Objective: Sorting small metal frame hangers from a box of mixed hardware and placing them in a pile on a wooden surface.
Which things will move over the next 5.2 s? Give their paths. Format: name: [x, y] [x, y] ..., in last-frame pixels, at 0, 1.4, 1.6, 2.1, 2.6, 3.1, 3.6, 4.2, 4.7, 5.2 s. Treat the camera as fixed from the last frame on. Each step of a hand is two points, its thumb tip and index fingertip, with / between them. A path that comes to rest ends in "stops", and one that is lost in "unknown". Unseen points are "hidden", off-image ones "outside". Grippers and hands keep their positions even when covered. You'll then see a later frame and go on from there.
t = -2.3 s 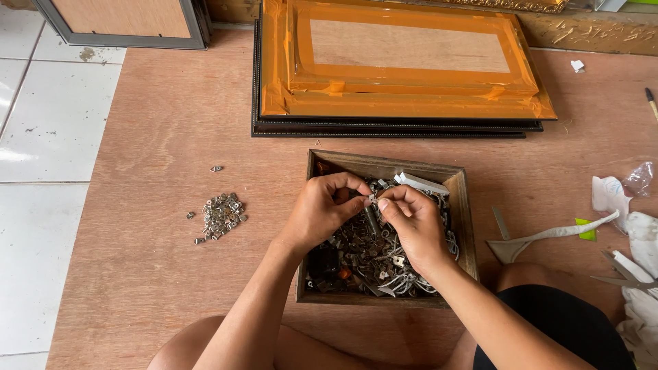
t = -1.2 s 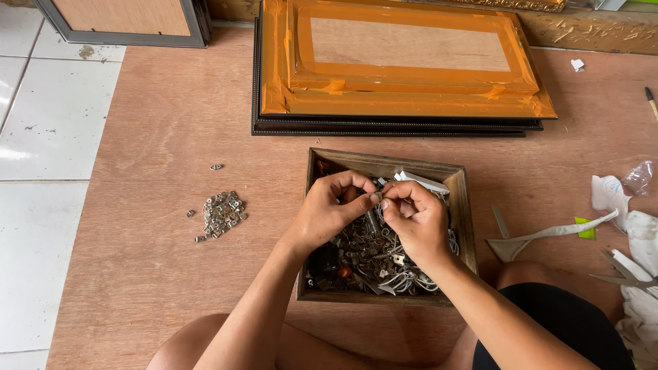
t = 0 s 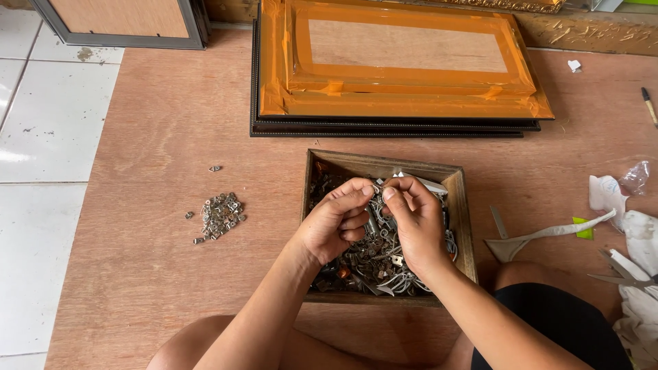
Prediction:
left hand: [369, 191]/[370, 188] [376, 194]/[377, 192] [371, 194]/[373, 195] [374, 201]/[370, 204] [374, 201]/[370, 204] [372, 202]/[372, 204] [370, 202]/[370, 204] [367, 193]/[370, 193] [342, 167]/[349, 164] [320, 150]/[346, 157]
right hand: [384, 191]/[383, 190] [382, 194]/[382, 193] [382, 189]/[377, 172] [381, 200]/[379, 196] [383, 201]/[382, 198] [382, 201]/[382, 194] [380, 200]/[379, 191] [376, 196]/[374, 189] [390, 184]/[388, 187] [368, 233]/[369, 234]

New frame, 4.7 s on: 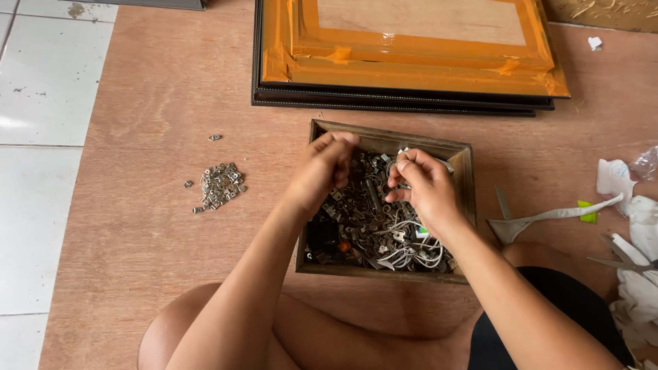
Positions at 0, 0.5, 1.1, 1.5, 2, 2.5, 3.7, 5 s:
small metal frame hanger: hidden hidden [382, 184] [376, 169] [374, 168] [374, 170] [371, 179] hidden
left hand: [350, 143]/[358, 140] [328, 124]/[354, 133] [376, 182]/[376, 178] [373, 176]/[376, 179] [371, 174]/[374, 177] [370, 176]/[373, 178] [371, 174]/[369, 182] [351, 157]/[350, 160]
right hand: [399, 162]/[396, 166] [373, 213]/[373, 214] [392, 192]/[387, 195] [414, 208]/[411, 207] [392, 226]/[385, 224] [375, 219]/[374, 214] [380, 179]/[375, 173] [385, 228]/[371, 224]

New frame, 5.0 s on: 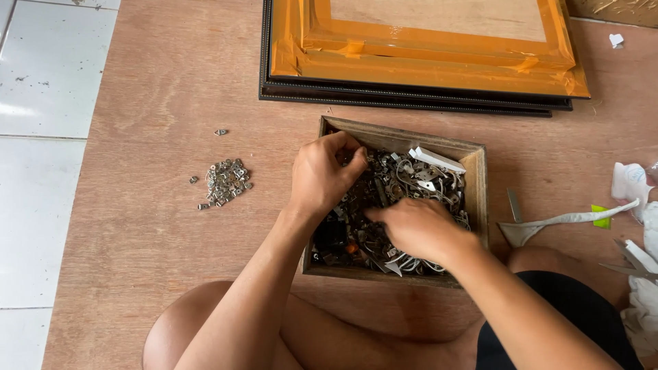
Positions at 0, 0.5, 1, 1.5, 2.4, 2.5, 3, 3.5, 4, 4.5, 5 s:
flat gray corner bracket: hidden hidden hidden [403, 177] [403, 177] [403, 177] [392, 185] [401, 172] [401, 158] stops
left hand: [361, 154]/[360, 157] [364, 161]/[359, 162] [365, 163]/[361, 164] [364, 162]/[360, 163] [365, 161]/[360, 164] [366, 161]/[361, 163] [367, 162]/[361, 165] [367, 160]/[362, 163] [367, 163]/[362, 166] stops
right hand: [394, 228]/[379, 222] [388, 206]/[379, 197] [403, 210]/[392, 204] [438, 224]/[433, 227] [408, 209]/[407, 207] [414, 219]/[412, 220] [397, 186]/[390, 177] [399, 187]/[393, 178] [393, 193]/[397, 191] [383, 206]/[378, 201] [385, 195]/[387, 195]

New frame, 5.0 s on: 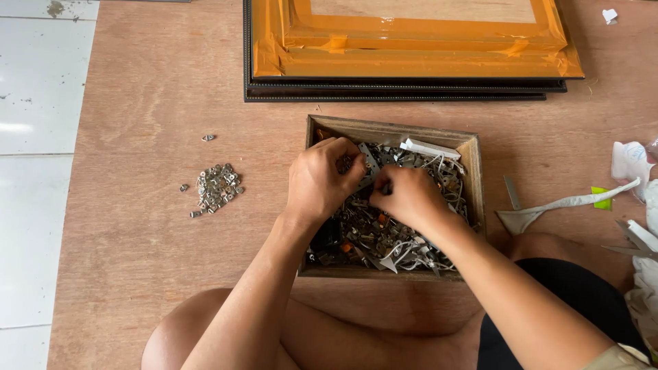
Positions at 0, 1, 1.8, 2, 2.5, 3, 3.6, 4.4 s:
small metal frame hanger: hidden [384, 167] [380, 172] [381, 172] [390, 171] [383, 166] [338, 162] [340, 167]
left hand: [361, 159]/[356, 162] [376, 165]/[377, 175] [378, 173]/[379, 177] [376, 165]/[378, 171] [386, 170]/[390, 173] [379, 165]/[380, 168] [339, 137]/[358, 132] [338, 135]/[359, 135]
right hand: [378, 190]/[381, 189] [392, 171]/[385, 160] [387, 178]/[378, 171] [386, 174]/[383, 163] [391, 178]/[380, 165] [386, 172]/[383, 169] [391, 176]/[378, 182] [376, 197]/[375, 197]

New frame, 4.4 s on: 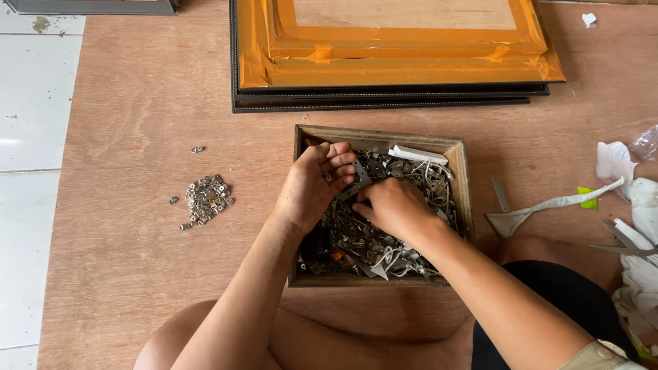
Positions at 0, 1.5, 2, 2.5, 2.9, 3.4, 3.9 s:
small metal frame hanger: hidden hidden hidden hidden hidden [363, 201] [374, 188]
left hand: [325, 145]/[346, 145] [323, 144]/[346, 145] [324, 145]/[347, 145] [326, 145]/[348, 145] [326, 144]/[348, 144] [329, 143]/[349, 147] [369, 194]/[371, 190]
right hand: [366, 205]/[365, 204] [367, 203]/[367, 198] [364, 204]/[366, 201] [361, 203]/[361, 198] [364, 202]/[367, 198] [368, 204]/[370, 204] [379, 188]/[374, 193]

